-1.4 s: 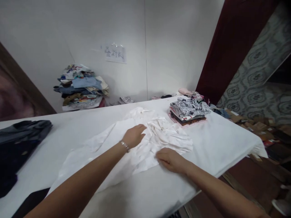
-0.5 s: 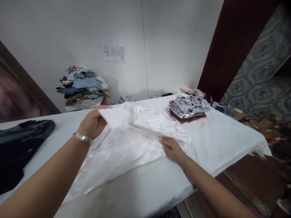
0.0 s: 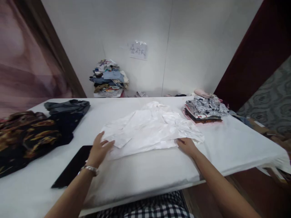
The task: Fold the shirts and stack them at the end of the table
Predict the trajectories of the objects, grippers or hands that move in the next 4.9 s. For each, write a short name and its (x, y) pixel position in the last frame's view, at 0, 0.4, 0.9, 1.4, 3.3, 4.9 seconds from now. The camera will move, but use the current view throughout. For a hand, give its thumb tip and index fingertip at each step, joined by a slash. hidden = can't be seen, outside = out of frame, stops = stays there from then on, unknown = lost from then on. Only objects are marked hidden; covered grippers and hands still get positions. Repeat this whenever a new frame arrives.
white shirt: (148, 130) (146, 132) (148, 132) (148, 133) (145, 133) (141, 138)
left hand: (113, 141)/(105, 132) (110, 132)/(113, 132) (103, 142)/(100, 147) (116, 153)/(116, 146) (115, 115)/(116, 115) (183, 140)/(180, 129)
right hand: (177, 141)/(178, 146) (176, 141)/(176, 142) (178, 143)/(178, 147) (186, 148)/(184, 141) (171, 82)/(168, 83) unknown

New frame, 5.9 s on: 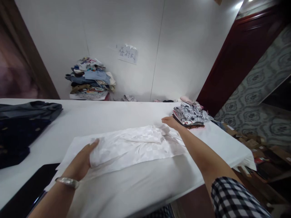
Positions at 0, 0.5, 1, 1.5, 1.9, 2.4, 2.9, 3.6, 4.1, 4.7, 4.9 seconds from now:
white shirt: (134, 146) (134, 146) (132, 147) (131, 147) (132, 148) (133, 149) (154, 147) (146, 145) (129, 148) (143, 145) (142, 145)
left hand: (100, 139)/(103, 142) (100, 128)/(100, 130) (92, 136)/(92, 137) (91, 143)/(86, 138) (90, 148)/(83, 140) (87, 154)/(83, 150) (139, 127)/(131, 120) (118, 141)/(115, 139) (87, 151)/(82, 147) (133, 132)/(128, 125) (128, 144)/(125, 136)
right hand: (161, 121)/(161, 121) (169, 127)/(167, 127) (166, 124)/(163, 124) (145, 142)/(145, 135) (139, 151)/(139, 142) (139, 155)/(137, 147) (150, 140)/(148, 134) (152, 139)/(148, 136) (137, 157)/(134, 148) (150, 141)/(147, 139) (148, 143)/(144, 139)

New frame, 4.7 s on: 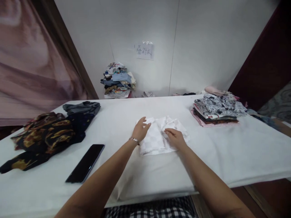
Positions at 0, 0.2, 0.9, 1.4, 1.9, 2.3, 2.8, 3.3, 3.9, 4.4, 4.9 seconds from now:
white shirt: (160, 136) (159, 136) (161, 136) (159, 136) (155, 123) (151, 144) (151, 145) (154, 145) stops
left hand: (150, 123)/(146, 117) (147, 134)/(144, 127) (151, 126)/(149, 120) (159, 124)/(160, 118) (153, 109)/(152, 110) (137, 152)/(138, 151) (130, 139)/(129, 148) (137, 143)/(136, 146) (143, 135)/(141, 133) (152, 144)/(152, 135) (151, 152)/(150, 138)
right hand: (167, 133)/(164, 131) (165, 134)/(162, 131) (176, 150)/(174, 153) (163, 141)/(162, 144) (167, 127)/(166, 128) (172, 152)/(169, 146) (170, 142)/(173, 134) unknown

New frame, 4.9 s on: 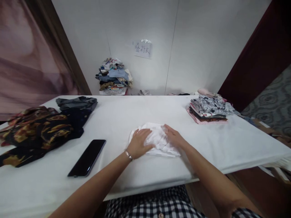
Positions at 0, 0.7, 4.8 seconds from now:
black shirt with gold flowers: (43, 133) hidden (60, 136)
left hand: (153, 145)/(152, 133) (159, 156)/(164, 153) (56, 122)/(43, 125)
right hand: (165, 133)/(163, 127) (164, 146)/(161, 142) unknown

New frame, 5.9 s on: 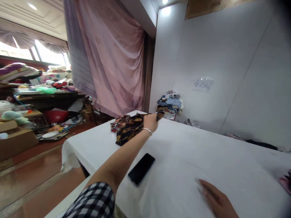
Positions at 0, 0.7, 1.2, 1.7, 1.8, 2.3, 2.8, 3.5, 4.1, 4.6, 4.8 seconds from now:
black shirt with gold flowers: (132, 128) (199, 166) (209, 172) (226, 201) (226, 201) (229, 201) (206, 171) (211, 174) (202, 182) (204, 179) (200, 172)
left hand: (159, 122)/(157, 120) (185, 153)/(178, 148) (207, 151)/(206, 149) (227, 186)/(223, 192) (218, 174)/(215, 178) (195, 159)/(193, 155) (164, 139)/(163, 142) (168, 144)/(164, 143) (177, 168)/(178, 161) (177, 126)/(175, 128) (187, 123)/(186, 119)
right hand: (205, 191)/(201, 181) (224, 188)/(223, 169) (232, 179)/(229, 174) (231, 192)/(225, 184) (233, 192)/(227, 184) (275, 200)/(264, 190) (287, 199)/(285, 192) outside/(281, 217) (244, 190)/(235, 173) (234, 148)/(234, 150) (227, 141)/(228, 136)

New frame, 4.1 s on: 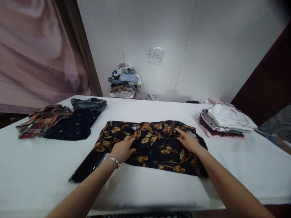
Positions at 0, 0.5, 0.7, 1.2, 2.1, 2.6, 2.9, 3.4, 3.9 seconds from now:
black shirt with gold flowers: (155, 146) (156, 143) (153, 139) (152, 139) (150, 136) (148, 139) (151, 141) (163, 141) (166, 140)
left hand: (133, 146)/(134, 139) (127, 106)/(127, 108) (139, 100)/(137, 96) (130, 120)/(130, 122) (127, 147)/(129, 144) (125, 174)/(127, 170) (142, 171)/(141, 172) (145, 144)/(149, 138) (143, 144)/(146, 144)
right hand: (179, 138)/(175, 129) (175, 111)/(175, 113) (171, 108)/(172, 103) (178, 154)/(174, 146) (192, 168)/(183, 159) (202, 144)/(202, 138) (209, 135)/(208, 133) (196, 155)/(191, 149) (174, 178)/(166, 165)

